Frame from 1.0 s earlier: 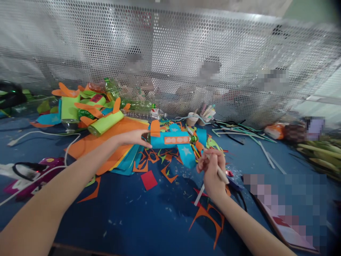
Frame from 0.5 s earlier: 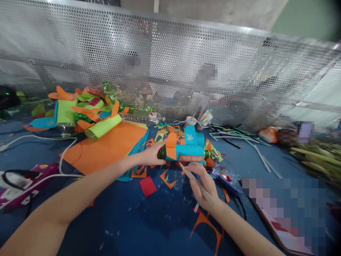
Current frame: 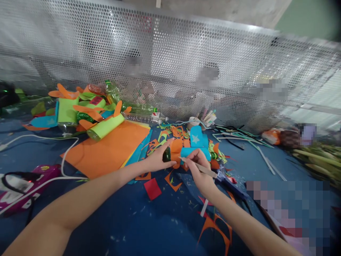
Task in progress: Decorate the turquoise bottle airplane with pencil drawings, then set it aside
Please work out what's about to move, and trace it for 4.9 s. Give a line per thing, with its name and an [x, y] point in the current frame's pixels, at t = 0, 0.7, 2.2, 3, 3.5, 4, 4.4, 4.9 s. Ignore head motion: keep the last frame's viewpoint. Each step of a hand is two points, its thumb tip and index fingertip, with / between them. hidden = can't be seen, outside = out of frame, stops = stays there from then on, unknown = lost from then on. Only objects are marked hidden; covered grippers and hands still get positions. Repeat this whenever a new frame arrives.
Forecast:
white drawing pen: [199, 167] [198, 173] [194, 166] [191, 168] [191, 165] [192, 169] [191, 167] [189, 166]
right hand: [186, 157]/[190, 162] [186, 162]/[189, 166] [185, 158]/[190, 164] [181, 160]/[186, 165] [181, 157]/[187, 161] [185, 161]/[189, 166] [182, 161]/[187, 165] [178, 159]/[183, 163]

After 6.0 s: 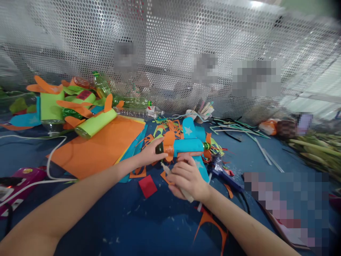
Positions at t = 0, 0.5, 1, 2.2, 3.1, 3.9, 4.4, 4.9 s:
white drawing pen: [177, 182] [189, 157] [187, 157] [187, 157] [187, 158] [188, 157] [191, 155] [188, 162]
right hand: [170, 181]/[167, 181] [185, 150]/[189, 157] [182, 152]/[185, 158] [182, 151]/[187, 158] [183, 151]/[187, 158] [184, 151]/[188, 157] [187, 149]/[191, 156] [180, 155]/[185, 160]

